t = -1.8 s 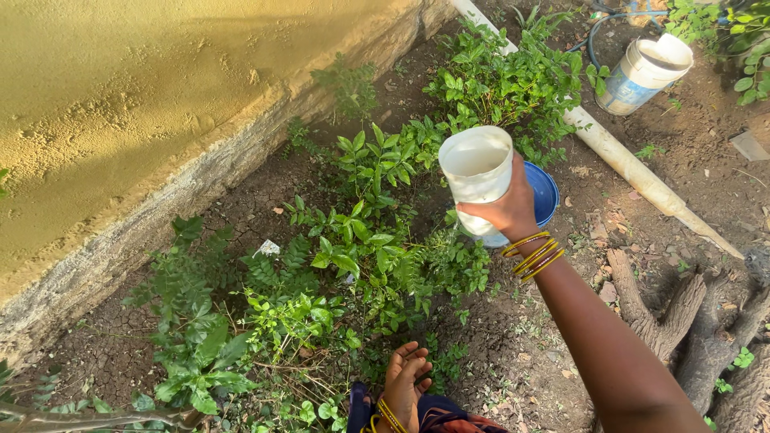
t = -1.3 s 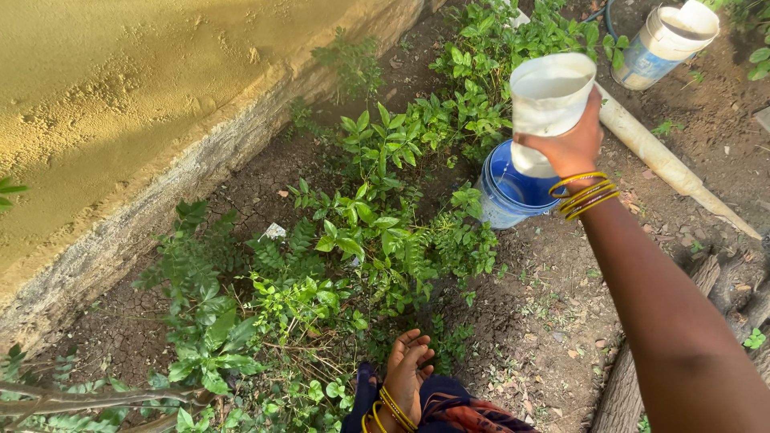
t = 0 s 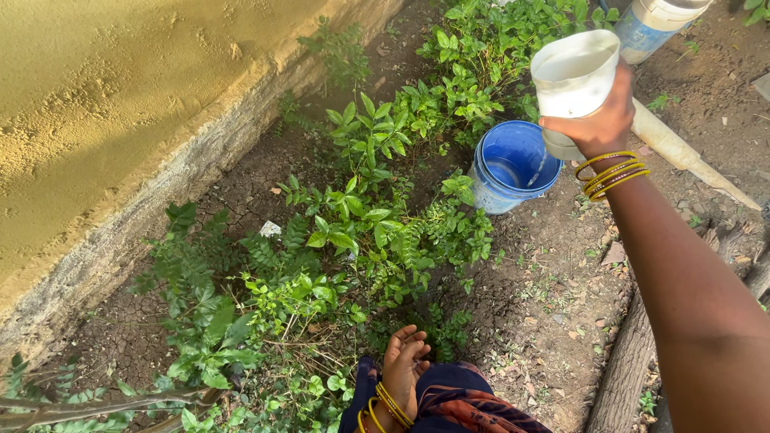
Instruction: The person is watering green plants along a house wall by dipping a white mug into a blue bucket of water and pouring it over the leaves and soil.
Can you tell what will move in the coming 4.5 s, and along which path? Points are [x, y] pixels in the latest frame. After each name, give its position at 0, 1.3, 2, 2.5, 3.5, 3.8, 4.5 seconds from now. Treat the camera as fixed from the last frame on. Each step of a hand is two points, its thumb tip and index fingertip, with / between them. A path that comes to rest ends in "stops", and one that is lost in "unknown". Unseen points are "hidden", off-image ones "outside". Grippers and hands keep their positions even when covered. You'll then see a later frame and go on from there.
white plastic mug: [573, 89] [532, 74] [680, 115] [659, 117] [444, 219] [450, 193] [502, 72]
left hand: [417, 340]/[416, 328] [416, 341]/[413, 330] [421, 340]/[419, 329] [425, 338]/[423, 328] [404, 241]/[452, 225] [415, 235]/[447, 230] [427, 324]/[434, 322]
right hand: [545, 119]/[609, 56] [511, 112]/[565, 43] [643, 148]/[715, 92] [618, 146]/[708, 93] [441, 273]/[481, 183] [432, 240]/[480, 162] [488, 123]/[534, 43]

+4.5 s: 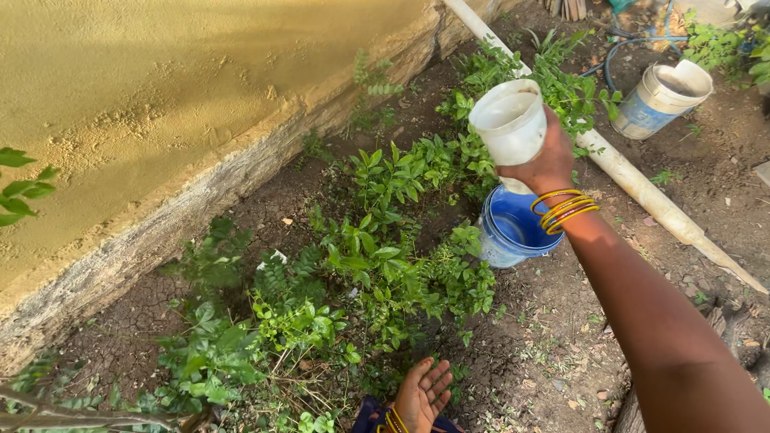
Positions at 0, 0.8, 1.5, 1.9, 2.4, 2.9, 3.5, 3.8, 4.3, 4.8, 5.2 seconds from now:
white plastic mug: [511, 130] [477, 144] [494, 148] [498, 152] [510, 154] [523, 160] [506, 159] [500, 164] [515, 166] [483, 183] [453, 190]
right hand: [496, 173]/[541, 108] [469, 187]/[504, 116] [493, 188]/[522, 119] [499, 195]/[529, 125] [508, 193]/[540, 128] [518, 199]/[555, 134] [503, 200]/[536, 134] [494, 207]/[530, 140] [506, 205]/[544, 143] [474, 221]/[505, 158] [438, 228]/[474, 167]

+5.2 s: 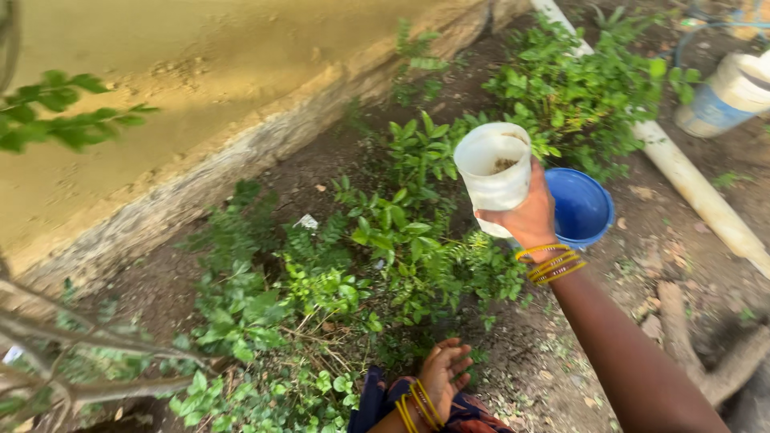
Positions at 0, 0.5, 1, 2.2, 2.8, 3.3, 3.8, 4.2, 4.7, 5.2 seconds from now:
white plastic mug: [496, 176] [435, 214] [374, 232] [276, 223] [254, 202] [235, 204] [238, 234] [239, 233] [247, 226] [247, 224]
left hand: [455, 348]/[457, 340] [438, 288]/[418, 267] [413, 253]/[368, 221] [296, 253]/[255, 186] [282, 223]/[214, 172] [274, 222]/[193, 193] [275, 247]/[208, 218] [275, 247]/[203, 221] [283, 241]/[216, 213] [284, 237]/[219, 210]
right hand: [475, 213]/[522, 154] [416, 253]/[454, 189] [388, 285]/[414, 216] [454, 294]/[446, 260] [496, 296]/[489, 268] [495, 298]/[486, 270] [496, 300]/[487, 272] [500, 302]/[492, 274] stops

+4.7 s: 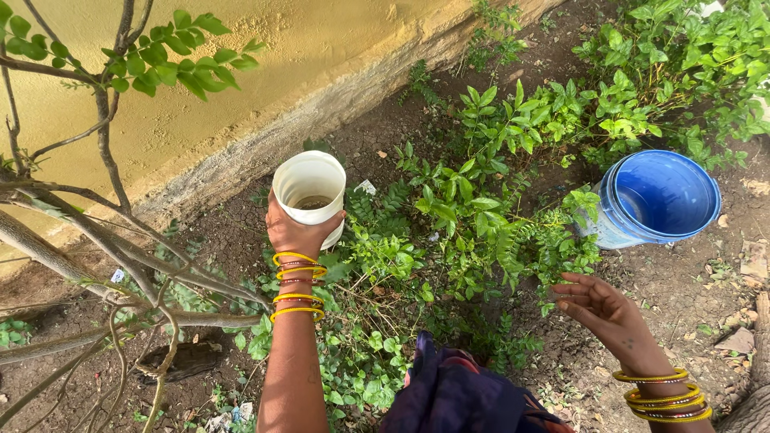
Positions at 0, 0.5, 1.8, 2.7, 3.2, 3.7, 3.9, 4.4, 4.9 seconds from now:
white plastic mug: [310, 196] [311, 194] [320, 77] [338, 104] [303, 107] [311, 116] [340, 136] [472, 159] [551, 192]
left hand: [343, 213]/[283, 180] [344, 210]/[286, 178] [356, 104]/[286, 57] [356, 129]/[308, 74] [323, 128]/[273, 80] [342, 139]/[284, 93] [370, 157]/[317, 110] [497, 199]/[440, 136] [529, 240]/[505, 165]
right hand: [567, 308]/[561, 277] [561, 308]/[556, 277] [581, 325]/[578, 295] [582, 329]/[581, 300] [575, 325]/[572, 295] [563, 320]/[560, 291] [518, 296]/[517, 268] [445, 232]/[494, 163] [530, 244]/[553, 179]

